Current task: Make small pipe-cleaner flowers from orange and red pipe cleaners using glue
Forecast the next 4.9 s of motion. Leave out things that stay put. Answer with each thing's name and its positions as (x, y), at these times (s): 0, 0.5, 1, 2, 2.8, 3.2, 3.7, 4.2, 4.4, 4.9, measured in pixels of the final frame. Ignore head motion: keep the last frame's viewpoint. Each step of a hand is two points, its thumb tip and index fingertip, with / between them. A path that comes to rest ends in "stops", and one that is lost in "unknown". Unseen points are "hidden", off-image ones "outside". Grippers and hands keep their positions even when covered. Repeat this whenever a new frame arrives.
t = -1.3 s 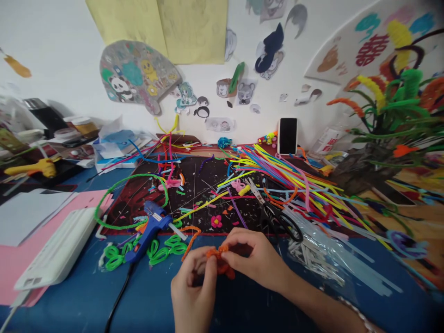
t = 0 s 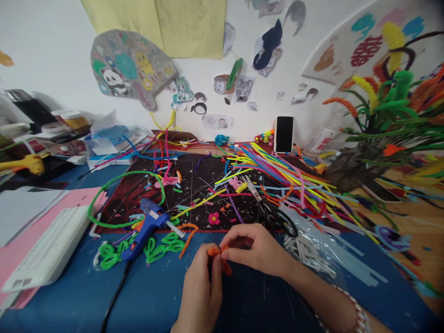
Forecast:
left hand: (218, 255)/(224, 260) (221, 255)/(225, 257) (218, 260)/(225, 276) (213, 253)/(213, 255) (213, 255)/(212, 252) (211, 254)/(211, 250) (214, 250)/(211, 246) (212, 256)/(211, 254) (210, 251)/(208, 243) (210, 252)/(209, 247)
right hand: (222, 254)/(220, 250) (224, 251)/(224, 254) (224, 257)/(226, 266) (222, 260)/(217, 257) (223, 258)/(221, 261) (220, 256)/(220, 261) (225, 249)/(221, 251) (226, 251)/(223, 260) (223, 252)/(220, 257) (221, 260)/(222, 255)

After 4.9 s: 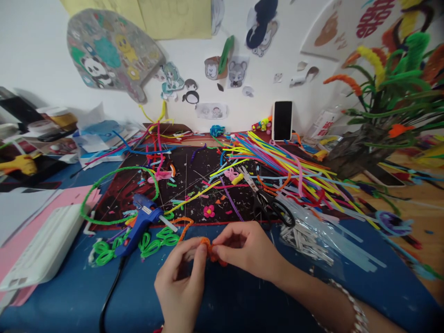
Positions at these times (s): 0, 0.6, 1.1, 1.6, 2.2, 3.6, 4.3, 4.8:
orange pipe-cleaner petal piece: (219, 260) (221, 261) (222, 265) (223, 264) (221, 257) (267, 312) (234, 293) (214, 282)
orange pipe-cleaner petal piece: (206, 243) (211, 247) (214, 251) (216, 246) (215, 246) (263, 298) (241, 304) (242, 315)
left hand: (202, 246)/(201, 241) (209, 255)/(211, 259) (210, 256)/(213, 266) (211, 255)/(218, 263) (212, 253)/(215, 258) (272, 308)/(249, 292) (248, 330)/(238, 303) outside
right hand: (212, 254)/(214, 248) (211, 250)/(210, 248) (210, 254)/(214, 253) (215, 248)/(216, 248) (213, 250)/(214, 248) outside (249, 325)/(241, 329) (245, 332)/outside

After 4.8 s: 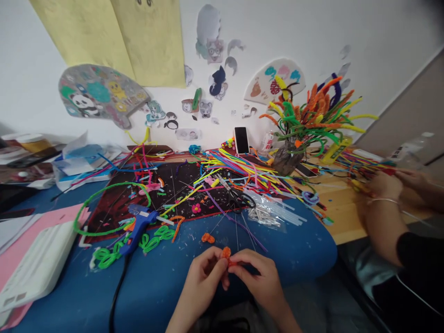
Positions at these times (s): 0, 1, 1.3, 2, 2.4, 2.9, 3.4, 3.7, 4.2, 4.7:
orange pipe-cleaner petal piece: (207, 239) (207, 238) (212, 240) (210, 229) (208, 231) (208, 234) (207, 234) (207, 239) (208, 246) (210, 243)
orange pipe-cleaner petal piece: (227, 253) (219, 229) (216, 231) (219, 226) (219, 229) (220, 230) (220, 233) (225, 239) (222, 245) (217, 246)
left hand: (231, 255)/(229, 267) (208, 241)/(207, 234) (208, 239)/(212, 241) (210, 231)/(212, 223) (209, 229)/(210, 230) (211, 231)/(212, 233) (211, 231)/(214, 234) (211, 243)/(216, 244) (211, 248)/(217, 252) (212, 243)/(218, 243)
right hand: (230, 265)/(229, 265) (220, 232)/(218, 231) (215, 231)/(216, 231) (218, 224)/(220, 226) (220, 227)/(222, 229) (220, 230)/(221, 232) (215, 234)/(218, 229) (219, 237)/(215, 231) (215, 245)/(213, 248) (215, 236)/(216, 238)

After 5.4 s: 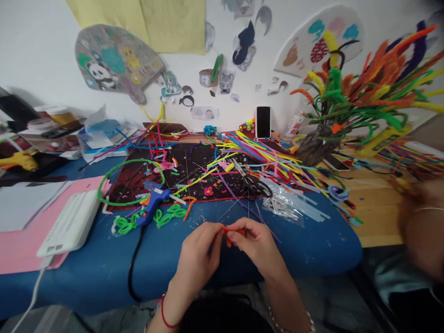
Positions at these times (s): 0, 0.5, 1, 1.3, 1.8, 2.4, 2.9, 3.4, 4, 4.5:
orange pipe-cleaner petal piece: (223, 229) (220, 230) (219, 227) (216, 229) (217, 227) (217, 224) (210, 221) stops
orange pipe-cleaner petal piece: (231, 236) (228, 238) (231, 231) (234, 230) (237, 234) (225, 227) (219, 219) (219, 214) (221, 218) (221, 217)
left hand: (219, 232)/(226, 233) (220, 235)/(226, 238) (221, 229)/(224, 230) (216, 230)/(223, 230) (219, 230)/(219, 220) (216, 224)/(215, 227) (210, 221)/(211, 222) (214, 223)/(208, 220) (214, 220)/(214, 220) (214, 221)/(214, 220)
right hand: (227, 232)/(227, 232) (226, 231)/(226, 231) (225, 229)/(224, 227) (226, 226)/(223, 230) (227, 241)/(227, 231) (224, 231)/(225, 222) (215, 222)/(217, 217) (216, 220)/(214, 214) (219, 222)/(215, 221) (217, 223)/(217, 219)

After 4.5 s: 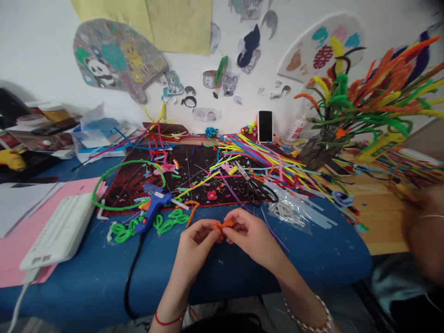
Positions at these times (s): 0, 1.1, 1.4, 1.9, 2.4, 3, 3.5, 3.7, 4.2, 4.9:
orange pipe-cleaner petal piece: (228, 225) (227, 226) (227, 226) (225, 228) (225, 231) (223, 240) (231, 229) (223, 229) (226, 231) (227, 234)
left hand: (221, 229)/(221, 227) (218, 225)/(216, 223) (222, 231)/(217, 226) (220, 231)/(216, 226) (217, 227)/(215, 226) (218, 232)/(213, 234) (217, 229)/(213, 220) (217, 227)/(212, 221) (218, 227)/(213, 222) (221, 231)/(219, 229)
right hand: (224, 231)/(224, 226) (222, 231)/(227, 224) (224, 231)/(224, 226) (225, 231)/(221, 226) (225, 231)/(225, 224) (223, 239)/(223, 232) (231, 230)/(233, 225) (226, 238)/(226, 235) (223, 236)/(224, 227) (224, 240)/(224, 220)

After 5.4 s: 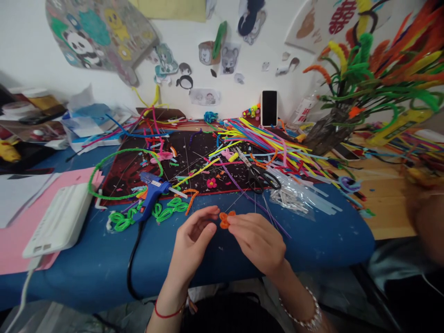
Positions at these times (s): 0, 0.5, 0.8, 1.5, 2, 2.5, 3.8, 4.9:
orange pipe-cleaner petal piece: (223, 221) (220, 223) (220, 218) (220, 209) (216, 208) (212, 209) (222, 213) (221, 215)
orange pipe-cleaner petal piece: (231, 216) (229, 221) (233, 221) (231, 208) (227, 211) (232, 214) (235, 216) (236, 227)
left hand: (217, 222)/(218, 212) (225, 226)/(223, 224) (224, 221)/(221, 223) (223, 210)/(222, 212) (221, 210)/(220, 211) (216, 208)/(218, 212) (220, 217)/(224, 212) (220, 217)/(224, 214)
right hand: (235, 231)/(224, 231) (233, 240)/(228, 234) (232, 227)/(237, 213) (226, 212)/(230, 209) (221, 215)/(225, 211) (228, 215)/(231, 209) (227, 216)/(225, 216) (229, 218)/(224, 219)

